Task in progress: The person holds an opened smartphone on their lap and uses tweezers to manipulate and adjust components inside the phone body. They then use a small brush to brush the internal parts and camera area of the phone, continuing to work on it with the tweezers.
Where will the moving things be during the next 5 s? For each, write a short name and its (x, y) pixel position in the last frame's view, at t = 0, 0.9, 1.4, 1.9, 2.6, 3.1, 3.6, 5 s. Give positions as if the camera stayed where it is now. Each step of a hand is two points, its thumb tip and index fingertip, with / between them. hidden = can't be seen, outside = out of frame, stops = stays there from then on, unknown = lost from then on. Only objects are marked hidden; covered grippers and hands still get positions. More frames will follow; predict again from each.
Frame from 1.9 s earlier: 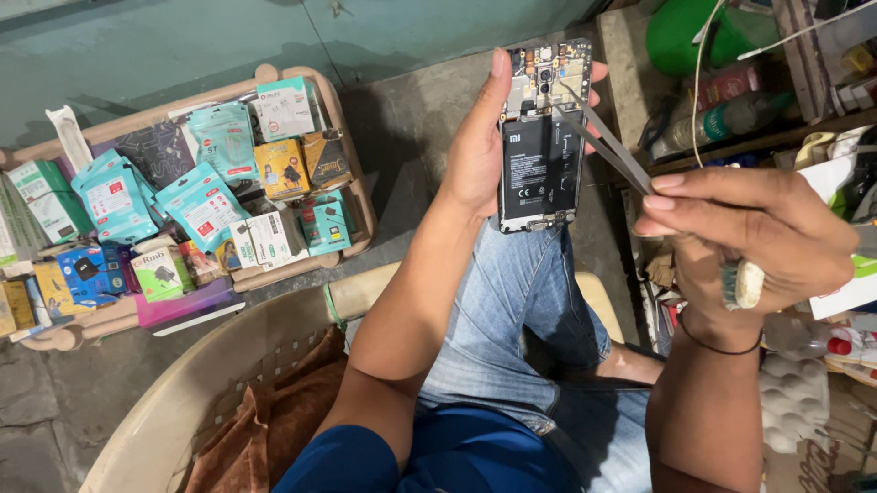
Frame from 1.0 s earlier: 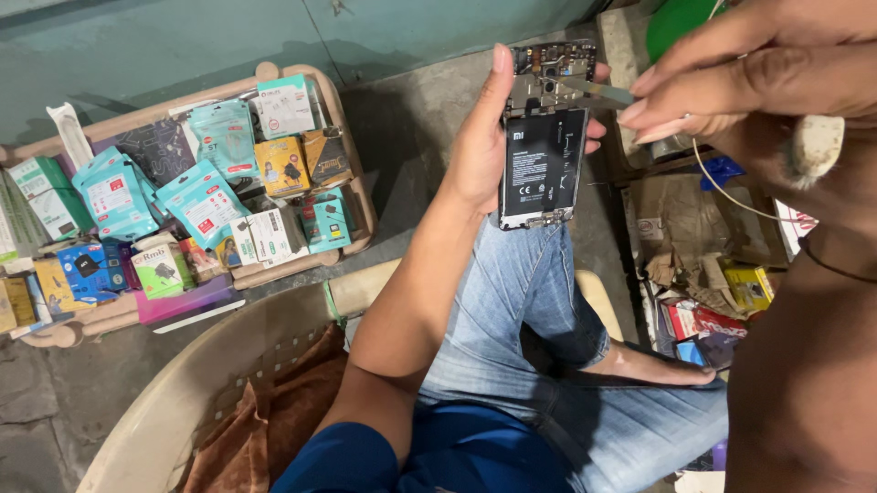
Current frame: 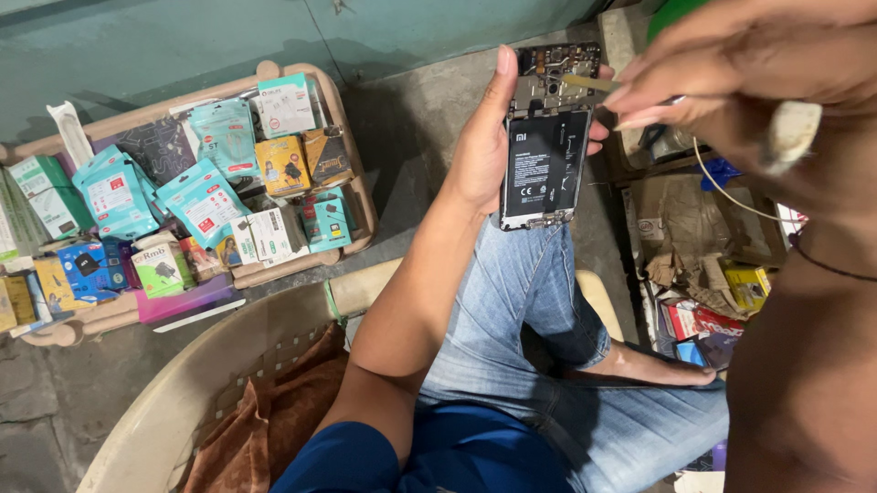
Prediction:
metal tweezers: (617, 88) (665, 96) (679, 141) (675, 142) (671, 138) (681, 128) (687, 73) (678, 72)
small white toothbrush: (791, 134) (747, 145) (723, 226) (715, 224) (708, 221) (730, 199) (753, 133) (741, 130)
left hand: (497, 55)/(594, 75) (469, 50)/(587, 68) (459, 44)/(586, 64) (458, 44)/(585, 64) (461, 44)/(586, 63) (466, 48)/(587, 66) (471, 52)/(589, 64) (478, 56)/(589, 70)
right hand: (634, 104)/(626, 90) (632, 106)/(639, 78) (679, 147)/(704, 137) (671, 143)/(693, 134) (665, 140)/(686, 133) (665, 125)/(677, 114) (661, 91)/(671, 66) (650, 88)/(659, 61)

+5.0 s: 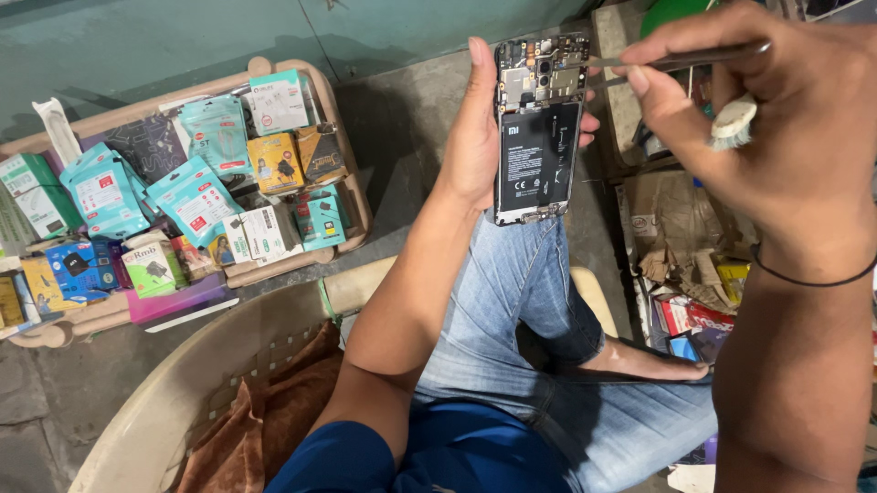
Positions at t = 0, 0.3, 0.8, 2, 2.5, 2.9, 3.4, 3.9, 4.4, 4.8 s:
metal tweezers: (669, 62) (665, 59) (661, 56) (663, 105) (679, 75) (681, 57) (679, 53) (683, 79) (691, 68) (694, 69)
small white toothbrush: (733, 120) (729, 118) (722, 113) (707, 179) (736, 141) (744, 118) (741, 110) (739, 151) (745, 137) (748, 142)
right hand: (640, 78)/(650, 51) (638, 76)/(648, 47) (637, 71)/(648, 48) (644, 107)/(658, 85) (659, 91)/(667, 67) (651, 79)/(663, 49) (647, 76)/(662, 44) (658, 91)/(667, 68) (662, 85)/(671, 56) (663, 87)/(675, 63)

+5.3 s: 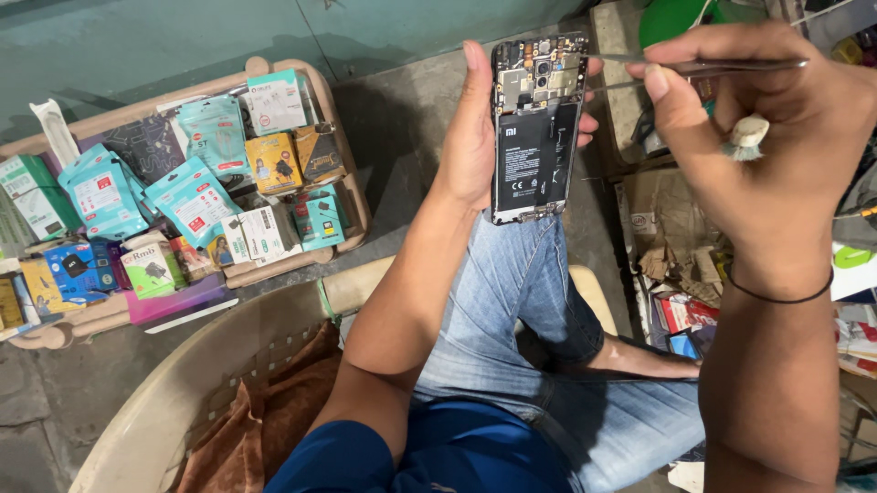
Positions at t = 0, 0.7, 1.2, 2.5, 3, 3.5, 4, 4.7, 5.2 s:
metal tweezers: (692, 68) (689, 64) (681, 69) (684, 74) (691, 105) (700, 98) (701, 92) (704, 94) (700, 100)
small white toothbrush: (747, 137) (745, 130) (727, 139) (730, 143) (722, 185) (735, 171) (736, 165) (737, 168) (733, 174)
left hand: (464, 50)/(577, 57) (462, 50)/(576, 63) (442, 56)/(565, 62) (455, 49)/(576, 62) stops
right hand: (660, 85)/(676, 60) (664, 79)/(668, 58) (651, 76)/(665, 63) (654, 83)/(671, 71) (667, 110)/(678, 131) (674, 96)/(705, 148) (672, 88)/(695, 79) (675, 90)/(698, 85) (672, 95)/(699, 138)

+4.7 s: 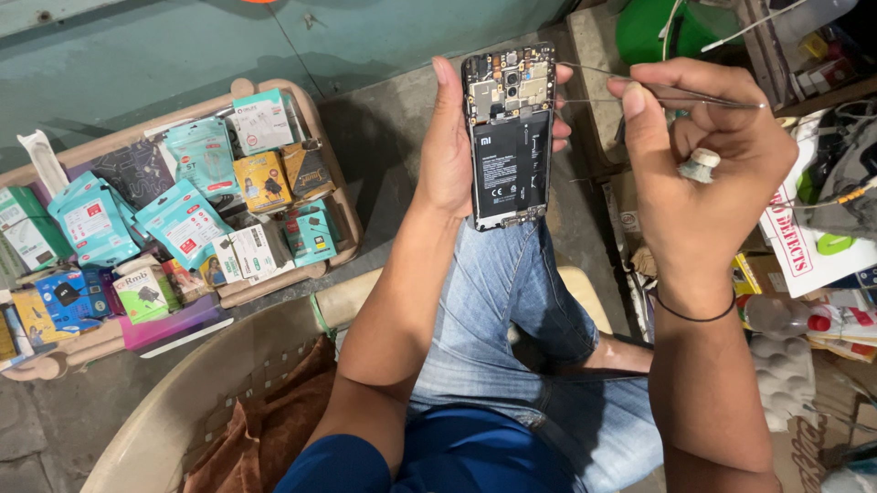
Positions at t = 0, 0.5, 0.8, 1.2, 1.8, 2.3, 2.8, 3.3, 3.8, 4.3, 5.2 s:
metal tweezers: (663, 96) (660, 102) (663, 101) (663, 101) (666, 100) (627, 126) (630, 90) (625, 75) stops
small white toothbrush: (700, 164) (697, 170) (699, 169) (700, 170) (703, 169) (671, 194) (680, 152) (673, 136) (677, 134) (669, 137) (669, 142)
right hand: (637, 94)/(657, 88) (634, 99)/(663, 138) (636, 97)/(658, 122) (636, 98)/(668, 148) (637, 96)/(676, 148) (608, 124)/(621, 115) (604, 94)/(616, 90) (595, 80)/(613, 83) (603, 80)/(654, 138) (600, 84)/(616, 83) (607, 87)/(618, 92)

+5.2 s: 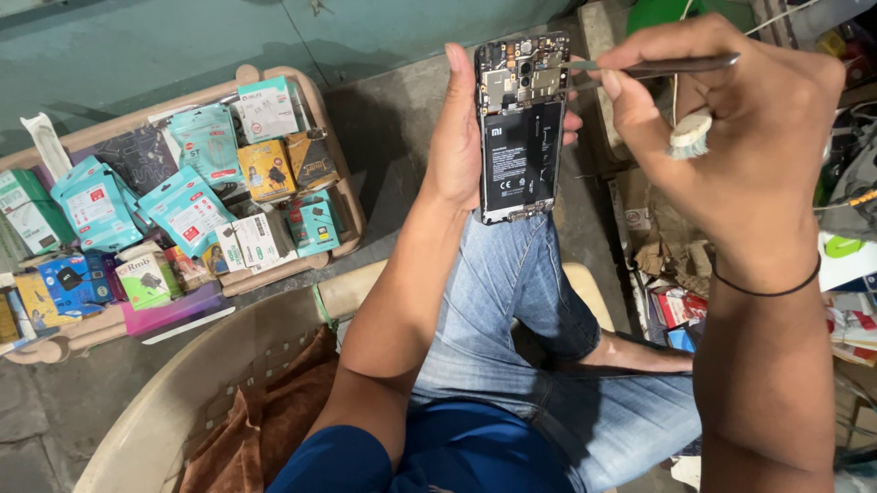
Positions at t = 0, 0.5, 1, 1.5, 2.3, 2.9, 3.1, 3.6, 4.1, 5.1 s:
right hand: (629, 77)/(640, 82) (622, 72)/(640, 79) (622, 70)/(633, 61) (630, 74)/(635, 68) (615, 70)/(629, 61) (628, 75)/(633, 66) (623, 74)/(635, 64) (629, 74)/(633, 69) (622, 69)/(636, 72) (614, 70)/(632, 62)

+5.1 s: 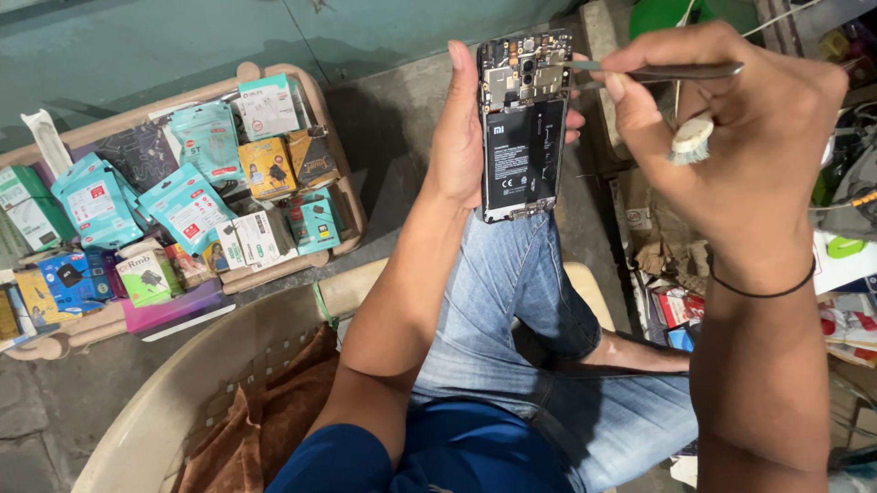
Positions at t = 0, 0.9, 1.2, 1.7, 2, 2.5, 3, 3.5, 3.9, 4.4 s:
metal tweezers: (650, 73) (614, 33) (599, 18) (613, 30) (603, 45) (603, 37) (605, 37) (630, 77) (614, 74) (642, 60)
small white toothbrush: (691, 138) (657, 91) (646, 67) (656, 88) (654, 102) (654, 93) (658, 94) (683, 122) (653, 124) (683, 119)
left hand: (448, 50)/(561, 58) (431, 32)/(549, 39) (432, 28)/(549, 35) (436, 29)/(552, 39) (440, 30)/(552, 44) (444, 33)/(557, 50) stops
right hand: (617, 74)/(636, 65) (602, 54)/(604, 46) (607, 50)/(604, 38) (593, 47)/(597, 39) (594, 64)/(583, 50) (599, 58)/(585, 42) (599, 59)/(595, 47) (614, 82)/(612, 78) (607, 93)/(589, 71) (616, 65)/(629, 52)

